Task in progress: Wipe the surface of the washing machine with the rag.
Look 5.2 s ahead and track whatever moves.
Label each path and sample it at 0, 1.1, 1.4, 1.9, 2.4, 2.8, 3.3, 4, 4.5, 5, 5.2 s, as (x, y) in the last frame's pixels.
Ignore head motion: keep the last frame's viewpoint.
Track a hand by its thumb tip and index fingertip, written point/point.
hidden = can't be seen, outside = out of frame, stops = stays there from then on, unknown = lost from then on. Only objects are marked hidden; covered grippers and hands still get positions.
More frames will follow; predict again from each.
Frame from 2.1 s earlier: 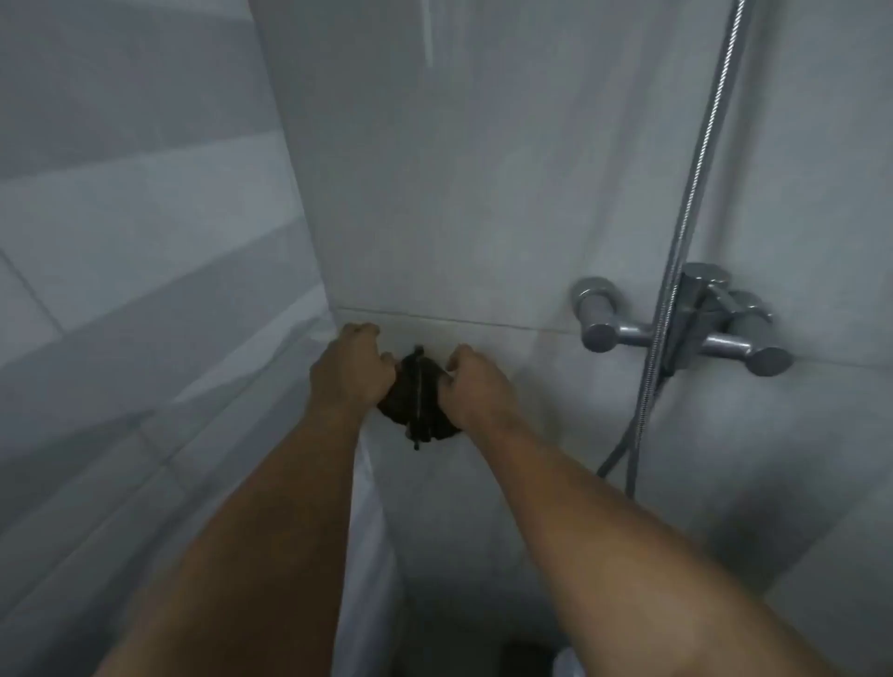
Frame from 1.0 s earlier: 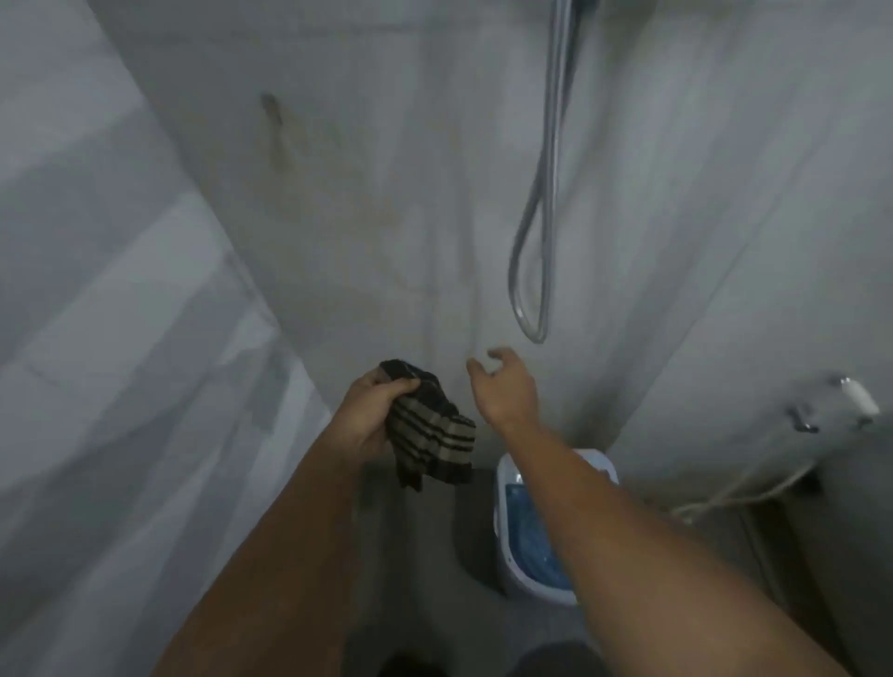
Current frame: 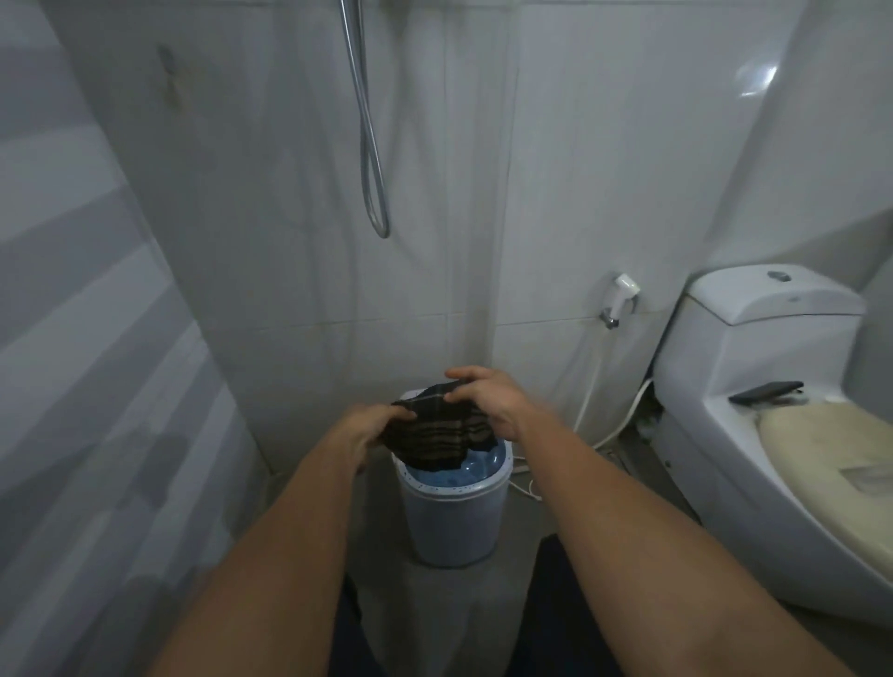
dark striped rag: (437, 427) (474, 416) (463, 424) (449, 465) (419, 367) (407, 399) (411, 399) (409, 381) (398, 386) (397, 383) (411, 383)
left hand: (416, 419)/(407, 418) (449, 420)/(441, 400) (449, 414)/(423, 422) (406, 434)/(399, 459) (390, 445)/(385, 451) (393, 444)/(397, 437) (395, 446)/(397, 441) stops
right hand: (445, 404)/(441, 378) (474, 381)/(461, 389) (461, 430)/(471, 428) (449, 466)/(452, 471) (430, 380)/(422, 364) (410, 417)/(410, 400) (413, 415)/(414, 398) (419, 396)/(413, 382) (407, 398)/(402, 386) (407, 399)/(404, 386) (421, 404)/(416, 385)

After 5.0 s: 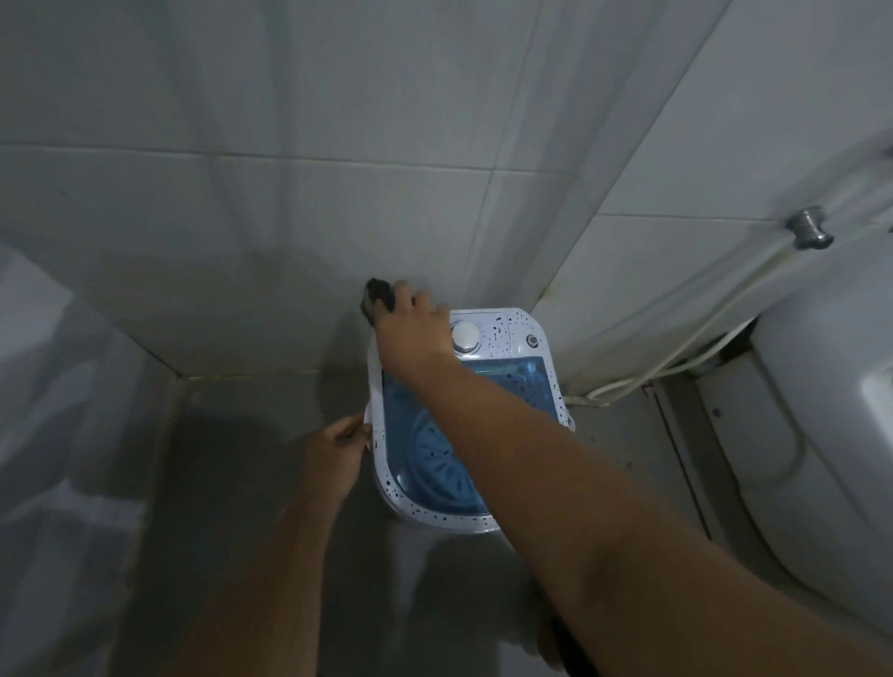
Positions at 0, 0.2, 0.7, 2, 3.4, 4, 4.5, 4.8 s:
dark striped rag: (380, 300) (405, 301) (381, 323) (366, 337) (504, 326) (519, 299) (517, 336) (510, 344)
right hand: (396, 333)/(391, 305) (421, 346)/(415, 307) (399, 363)/(386, 323) (378, 365)/(377, 346) (523, 368)/(508, 329) (529, 334)/(524, 306) (529, 383)/(522, 345) (524, 381)/(516, 342)

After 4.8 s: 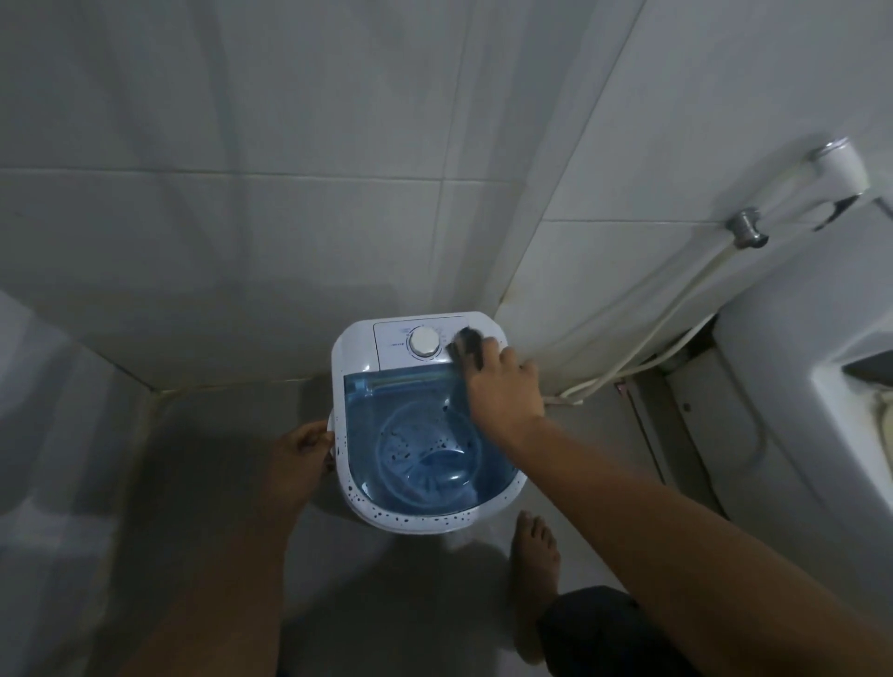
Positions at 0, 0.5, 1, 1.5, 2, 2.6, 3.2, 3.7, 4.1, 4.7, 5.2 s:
dark striped rag: (467, 348) (492, 314) (514, 349) (524, 405) (527, 409) (406, 530) (354, 519) (415, 503) (354, 514) (326, 406) (319, 354)
right hand: (482, 383)/(474, 346) (505, 333)/(497, 314) (517, 360)/(512, 342) (524, 418)/(525, 393) (527, 402)/(526, 379) (425, 583)/(404, 525) (386, 567)/(355, 519) (430, 551)/(412, 504) (383, 569)/(352, 520) (349, 438)/(327, 399) (346, 378)/(328, 354)

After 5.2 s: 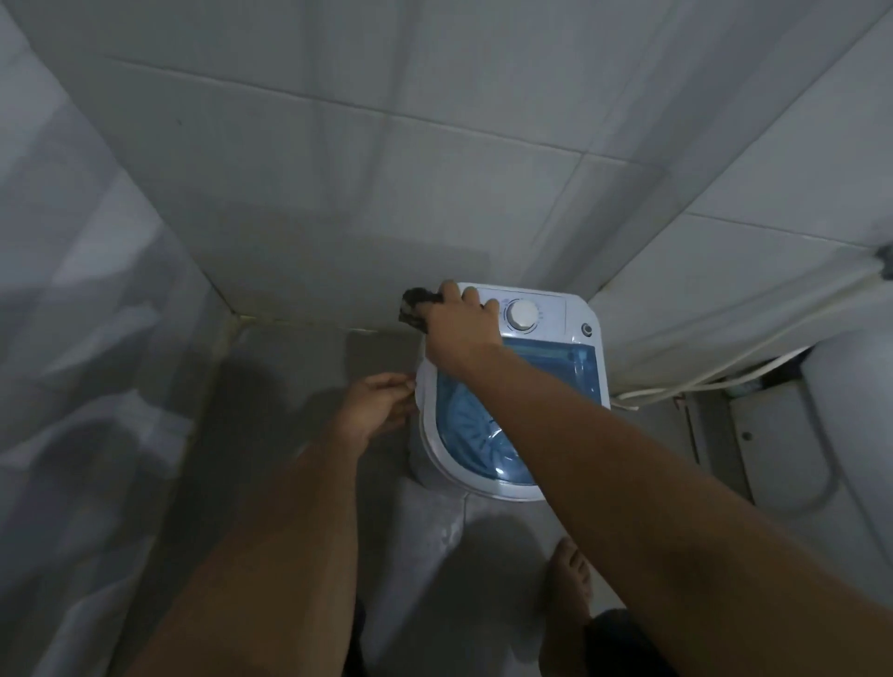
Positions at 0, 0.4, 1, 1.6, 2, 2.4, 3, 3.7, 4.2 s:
dark striped rag: (420, 307) (430, 302) (481, 272) (442, 278) (439, 346) (457, 411) (583, 348) (486, 484) (498, 477)
right hand: (443, 336)/(427, 309) (452, 329)/(434, 299) (495, 306)/(491, 274) (462, 313)/(446, 278) (463, 379)/(437, 341) (467, 443)/(448, 402) (586, 384)/(585, 344) (501, 518)/(479, 481) (515, 511)/(494, 470)

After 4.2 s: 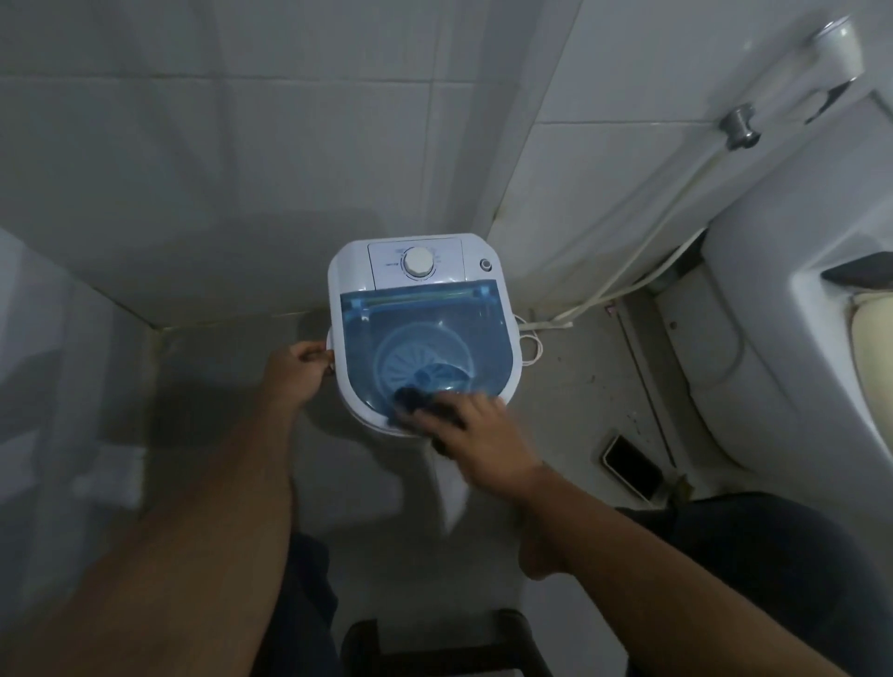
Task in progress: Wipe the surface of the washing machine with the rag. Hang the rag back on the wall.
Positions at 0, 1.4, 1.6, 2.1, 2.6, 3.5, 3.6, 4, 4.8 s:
dark striped rag: (426, 412) (337, 249) (336, 248) (323, 256) (445, 410) (410, 415) (375, 411) (344, 219) (415, 394)
left hand: (333, 357)/(333, 350) (331, 359)/(333, 353) (332, 359)/(334, 350) (332, 357)/(334, 350) (333, 358)/(334, 354) (334, 359)/(334, 354) (334, 358)/(335, 353) (333, 359)/(335, 354) (387, 353)/(394, 337)
right hand: (449, 438)/(419, 406) (363, 287)/(342, 250) (352, 286)/(341, 251) (355, 292)/(336, 265) (465, 442)/(440, 405) (428, 453)/(403, 413) (402, 444)/(370, 410) (368, 253)/(354, 217) (399, 402)/(418, 321)

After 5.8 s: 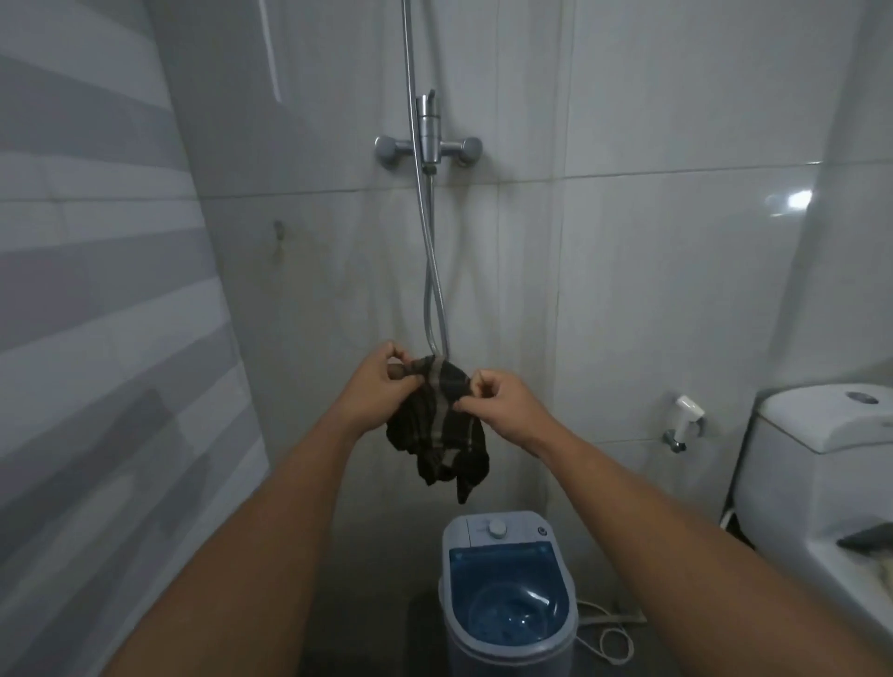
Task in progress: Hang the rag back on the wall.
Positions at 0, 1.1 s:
dark striped rag: (438, 424) (279, 255)
left hand: (420, 376)/(413, 370) (251, 230)/(252, 218)
right hand: (454, 407)/(474, 403) (289, 224)/(286, 221)

